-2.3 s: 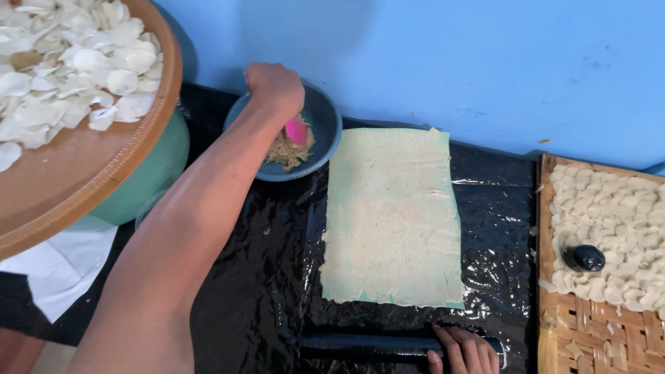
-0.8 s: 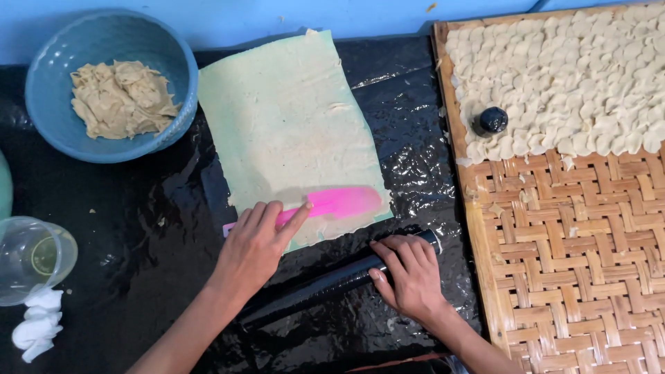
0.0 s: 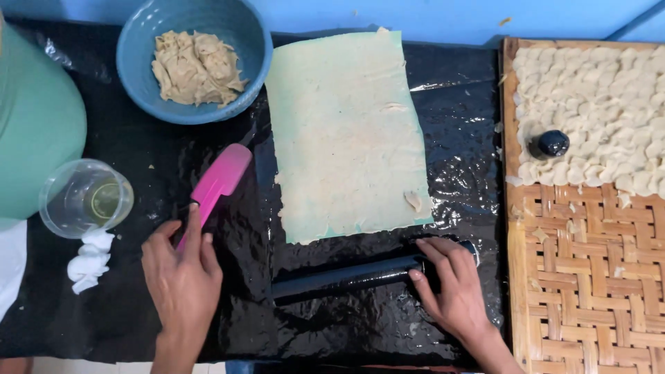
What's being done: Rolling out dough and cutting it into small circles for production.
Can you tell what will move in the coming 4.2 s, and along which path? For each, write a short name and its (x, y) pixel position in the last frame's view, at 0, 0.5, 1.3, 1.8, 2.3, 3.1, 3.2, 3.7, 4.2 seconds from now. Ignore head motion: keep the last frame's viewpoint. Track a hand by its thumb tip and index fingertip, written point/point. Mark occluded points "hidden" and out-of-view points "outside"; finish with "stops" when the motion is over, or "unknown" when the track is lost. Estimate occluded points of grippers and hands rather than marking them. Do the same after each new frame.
black rolling pin: (372, 273) (358, 255) (366, 166) (358, 208) (359, 207) (357, 178) (356, 190) (359, 186) (359, 151)
left hand: (206, 244)/(198, 211) (343, 268)/(354, 231) (365, 142)/(342, 104) (350, 246)/(349, 202) (350, 222)/(349, 192) (359, 152)/(338, 113) (361, 181)/(339, 140) (370, 176)/(341, 135) (358, 96)/(324, 64)
right hand: (413, 270)/(422, 241) (438, 236)/(439, 218) (416, 131)/(432, 100) (423, 230)/(442, 191) (426, 221)/(445, 191) (415, 141)/(429, 110) (415, 171)/(433, 133) (416, 171)/(434, 132) (417, 92)/(432, 67)

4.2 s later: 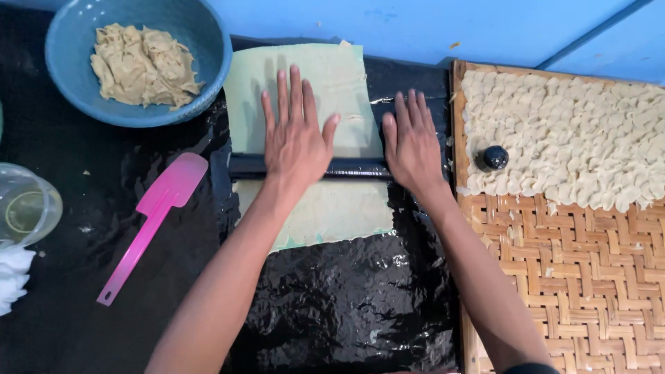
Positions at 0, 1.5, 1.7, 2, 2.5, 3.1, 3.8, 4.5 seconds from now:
black rolling pin: (332, 167) (146, 246) (113, 246) (84, 232) stops
pale green sheet of rolled dough: (310, 145) (310, 145) (310, 145) (310, 145) (333, 154) (361, 212) stops
small round black dough cutter: (494, 158) (494, 158) (494, 158) (494, 158) (494, 158) (494, 158) (428, 148) (294, 122)
left hand: (335, 114)/(302, 80) (158, 278)/(109, 268) (146, 265)/(92, 247) (248, 169)/(232, 151) (251, 108)/(251, 119) (283, 157)/(276, 158) (264, 134)/(271, 107) (265, 134)/(272, 116)
right hand: (391, 114)/(403, 92) (425, 230)/(417, 216) (416, 227)/(412, 212) (416, 182)/(414, 173) (395, 51)/(395, 54) (448, 126)/(467, 102) (412, 152)/(435, 132) (280, 133)/(295, 112)

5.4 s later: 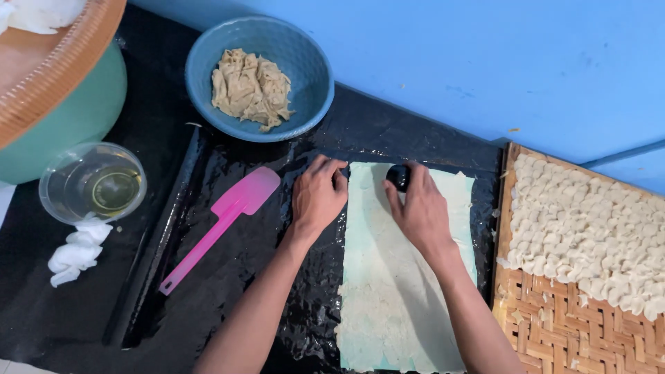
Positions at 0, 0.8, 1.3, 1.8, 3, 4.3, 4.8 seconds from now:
small round black dough cutter: (399, 177) (382, 175) (413, 182) (402, 177) (423, 181) (451, 183) (398, 210)
right hand: (386, 183)/(409, 164) (368, 175)/(388, 173) (401, 188)/(421, 171) (388, 178)/(407, 175) (409, 179)/(430, 177) (450, 173)/(469, 178) (391, 214)/(411, 198)

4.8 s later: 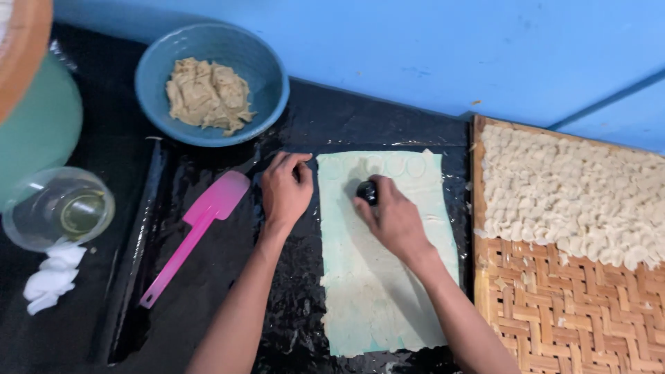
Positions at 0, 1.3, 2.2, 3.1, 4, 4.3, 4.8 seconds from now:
small round black dough cutter: (368, 192) (331, 206) (352, 182) (353, 204) (375, 183) (370, 180) (387, 195)
right hand: (360, 197)/(378, 178) (315, 214)/(338, 204) (338, 188)/(359, 175) (342, 213)/(360, 195) (362, 189)/(383, 172) (359, 183)/(382, 175) (375, 199)/(394, 186)

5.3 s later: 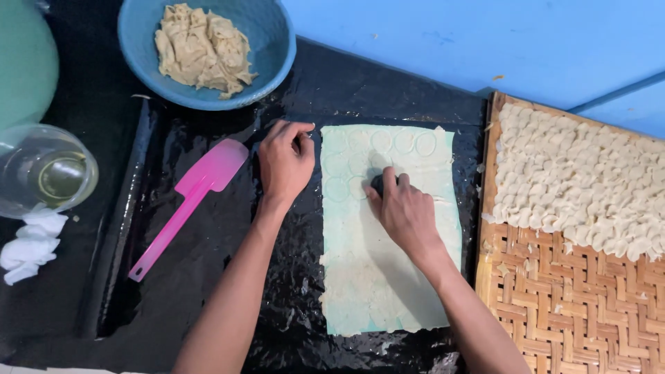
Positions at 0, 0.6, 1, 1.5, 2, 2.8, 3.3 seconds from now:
small round black dough cutter: (381, 185) (411, 163) (401, 160) (418, 178) (405, 183) (425, 159) (449, 178)
right hand: (369, 185)/(393, 179) (397, 167)/(421, 151) (388, 157)/(412, 153) (405, 181)/(428, 168) (387, 185)/(412, 181) (411, 158)/(438, 158) (432, 178)/(456, 173)

